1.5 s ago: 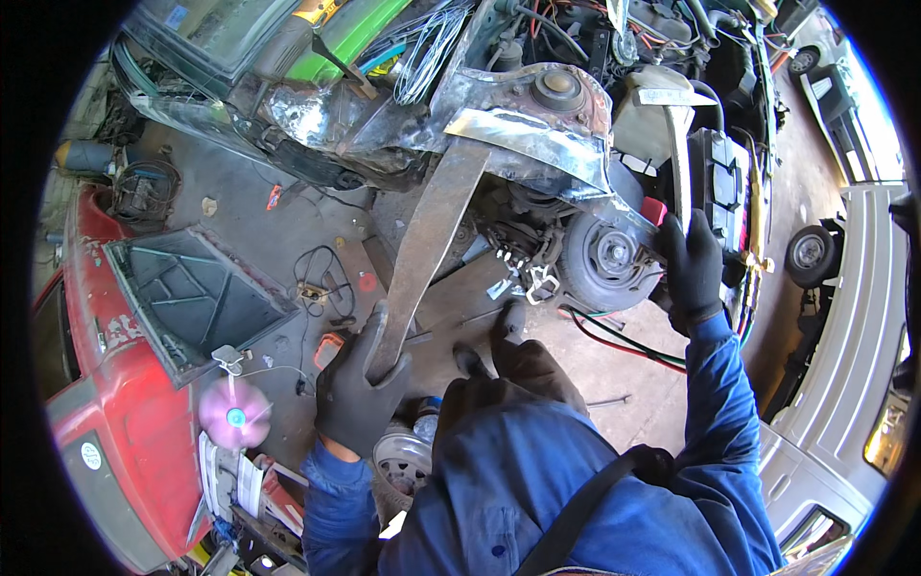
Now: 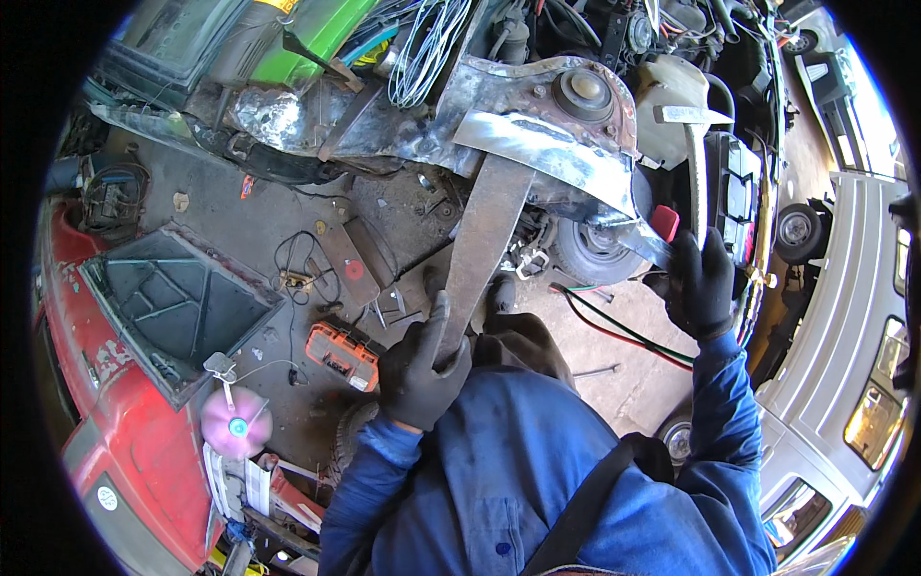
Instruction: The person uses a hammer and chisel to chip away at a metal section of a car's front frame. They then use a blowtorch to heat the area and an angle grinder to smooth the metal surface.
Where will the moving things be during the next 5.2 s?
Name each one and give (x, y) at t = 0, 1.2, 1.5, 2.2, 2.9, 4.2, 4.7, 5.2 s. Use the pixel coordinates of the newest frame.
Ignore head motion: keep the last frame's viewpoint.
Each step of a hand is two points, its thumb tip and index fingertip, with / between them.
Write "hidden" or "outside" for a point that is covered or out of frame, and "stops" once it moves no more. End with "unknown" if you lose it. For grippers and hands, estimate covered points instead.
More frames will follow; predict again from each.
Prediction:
metal-handled hammer: (698, 180) (588, 145) (626, 102) (581, 129) (584, 150) (647, 178) (646, 169) (679, 127)
wide flat steel bar: (479, 252) (487, 251) (488, 251) (488, 246) (487, 246) (462, 263) (489, 249) (494, 250)
left hand: (463, 343)/(442, 289) (469, 339)/(441, 286) (468, 339)/(441, 286) (467, 337)/(441, 285) (466, 335)/(440, 282) (440, 369)/(414, 321) (476, 333)/(446, 279) (478, 335)/(452, 285)
right hand: (681, 238)/(684, 242) (621, 226)/(624, 154) (639, 204)/(634, 138) (631, 210)/(617, 152) (625, 212)/(610, 155) (664, 276)/(679, 220) (662, 273)/(674, 219) (661, 221)/(670, 161)

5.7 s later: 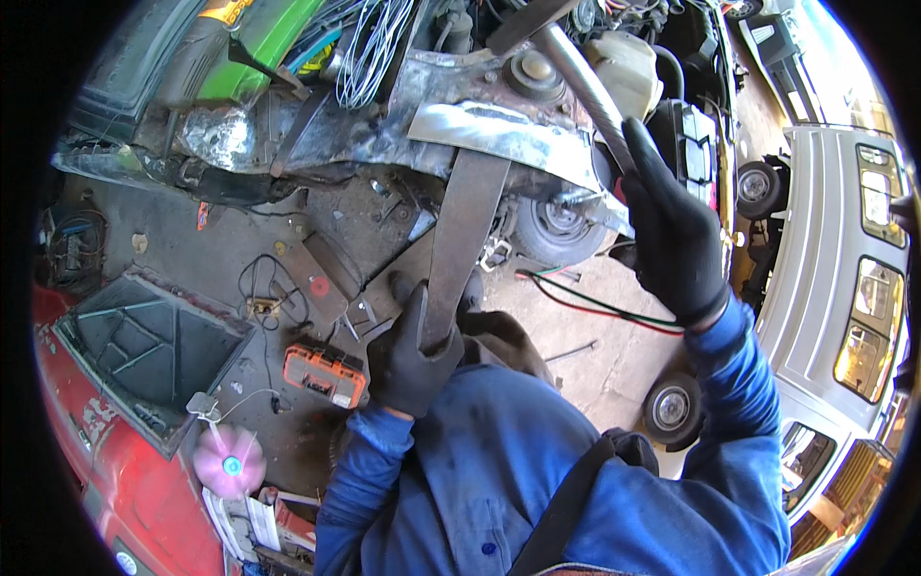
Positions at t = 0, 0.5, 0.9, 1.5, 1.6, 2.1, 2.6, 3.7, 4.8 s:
metal-handled hammer: (593, 94) (571, 137) (662, 131) (648, 131) (646, 133) (642, 133) (671, 142) (693, 201) (691, 176)
wide flat steel bar: (459, 242) (450, 242) (425, 301) (451, 268) (453, 265) (471, 263) (472, 254) (461, 292) (455, 242)
left hand: (452, 339)/(417, 290) (450, 334)/(416, 283) (423, 409)/(391, 372) (442, 380)/(412, 340) (443, 369)/(412, 327) (462, 356)/(432, 303) (460, 345)/(427, 289) (468, 349)/(434, 280) (453, 305)/(408, 259)
right hand: (624, 188)/(626, 126) (607, 216)/(607, 165) (653, 195)/(655, 164) (646, 189)/(649, 158) (646, 190)/(650, 158) (641, 195)/(648, 162) (651, 207)/(657, 187) (672, 250)/(665, 239) (672, 230)/(669, 214)

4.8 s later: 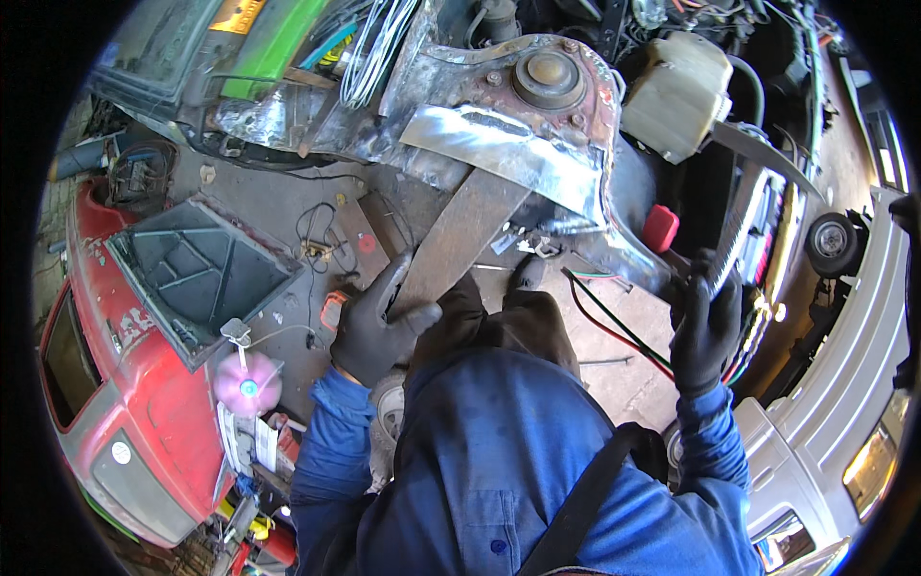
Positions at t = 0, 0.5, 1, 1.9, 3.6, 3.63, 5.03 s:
metal-handled hammer: (738, 223) (582, 371) (384, 415) (391, 390) (716, 245) (715, 245) (707, 239)
wide flat steel bar: (453, 245) (428, 281) (429, 280) (429, 261) (442, 276) (441, 276) (436, 260)
left hand: (434, 307)/(407, 253) (418, 295)/(413, 291) (427, 287)/(430, 276) (418, 266)/(407, 270) (423, 328)/(406, 272) (422, 332)/(405, 275) (403, 316)/(397, 248)
right hand: (700, 283)/(703, 262) (562, 425)/(573, 399) (412, 445)/(412, 427) (414, 424)/(414, 399) (694, 306)/(697, 261) (693, 308)/(696, 264) (685, 300)/(688, 259)

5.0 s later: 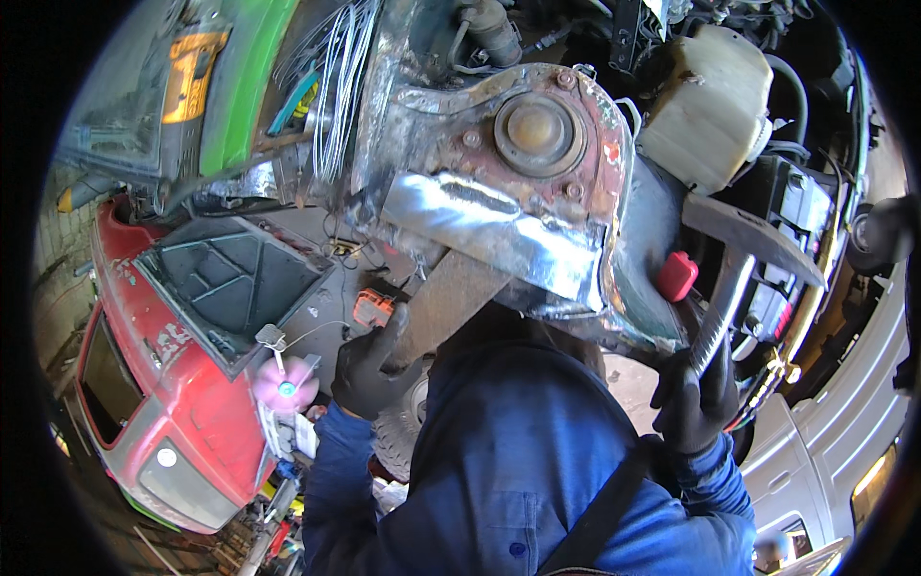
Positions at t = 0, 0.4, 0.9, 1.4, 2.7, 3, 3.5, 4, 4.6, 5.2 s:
metal-handled hammer: (725, 300) (621, 269) (614, 264) (585, 271) (637, 245) (607, 244) (716, 267) (737, 256) (738, 259) (751, 266)
wide flat steel bar: (443, 305) (461, 279) (482, 275) (483, 275) (443, 332) (443, 327) (389, 290) (338, 245) (303, 196) (396, 278)
left hand: (416, 357)/(401, 302) (429, 349)/(412, 295) (436, 346)/(426, 288) (433, 351)/(425, 295) (416, 405)/(393, 376) (416, 401)/(392, 372) (392, 379)/(352, 346) (350, 332)/(314, 293) (304, 273)/(271, 235) (382, 337)/(367, 303)
right hand: (688, 369)/(701, 317) (635, 366)/(652, 301) (631, 355)/(636, 293) (620, 355)/(626, 289) (631, 353)/(630, 300) (620, 347)/(633, 284) (676, 313)/(692, 300) (691, 296)/(696, 285) (699, 300)/(698, 294) (705, 305)/(715, 293)

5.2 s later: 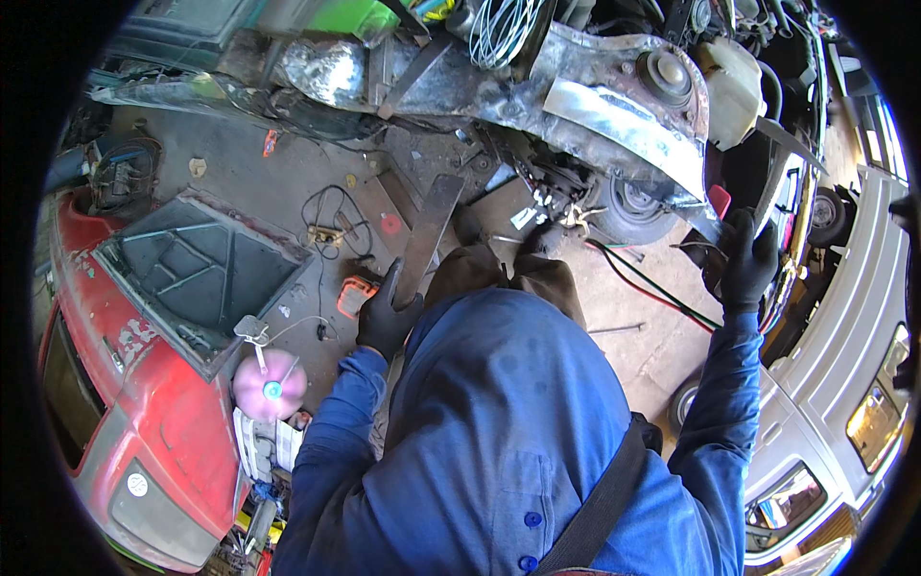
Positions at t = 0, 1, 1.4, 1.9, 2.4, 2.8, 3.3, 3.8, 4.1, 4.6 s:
metal-handled hammer: (768, 187) (775, 172) hidden hidden hidden (837, 180) (760, 170) (739, 167) stops
wide flat steel bar: (426, 238) (475, 307) (477, 298) (462, 274) (462, 274) (462, 274) hidden hidden hidden hidden
thin steel chisel rod: hidden (508, 240) (508, 240) (508, 240) (514, 240) (498, 275) (488, 305) (587, 247) (585, 222) (597, 214)
left hand: (420, 297)/(398, 262) (488, 307)/(469, 306) (487, 300)/(480, 306) (499, 240)/(488, 248) (502, 241)/(501, 242) (499, 289)/(499, 276) (527, 344)/(527, 313) (565, 301)/(568, 299) (553, 263)/(566, 284) (569, 252)/(572, 278)
right hand: (744, 217)/(745, 212) (756, 198)/(751, 179) (793, 189)/(795, 167) (791, 179)/(797, 162) (799, 186)/(807, 172) (800, 218)/(811, 200) (737, 203)/(735, 199) (722, 206)/(722, 202) (722, 208)/(722, 206) (725, 214)/(728, 208)

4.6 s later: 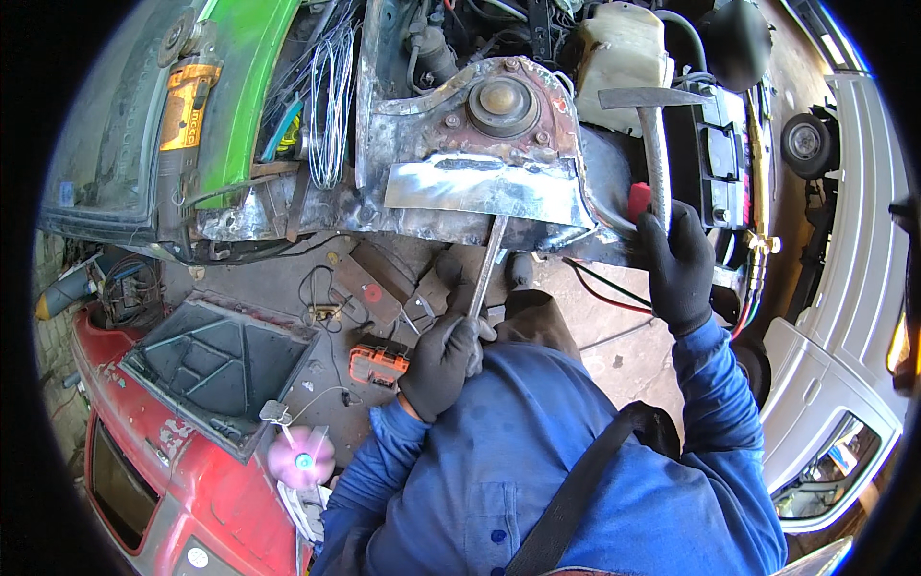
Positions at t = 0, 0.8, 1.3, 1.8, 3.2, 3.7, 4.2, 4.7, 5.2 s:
metal-handled hammer: (656, 161) (651, 161) (645, 163) (641, 180) (645, 173) (657, 194) (663, 186) (670, 179) (601, 183)
thin steel chisel rod: (485, 276) (491, 276) (470, 271) (484, 292) (485, 294) (495, 302) (457, 306) (469, 293) (479, 267)
left hand: (470, 320)/(489, 339) (487, 308)/(503, 332) (475, 310)/(464, 302) (481, 332)/(478, 345) (273, 226)/(272, 212) (491, 332)/(505, 343) (449, 328)/(462, 344) (461, 313)/(468, 337) (466, 290)/(476, 310)
right hand: (645, 219)/(651, 208) (642, 219)/(648, 209) (641, 219)/(645, 209) (639, 239)/(648, 226) (644, 229)/(646, 219) (662, 249)/(660, 228) (667, 245)/(661, 230) (668, 236)/(664, 219) (653, 261)/(640, 193)

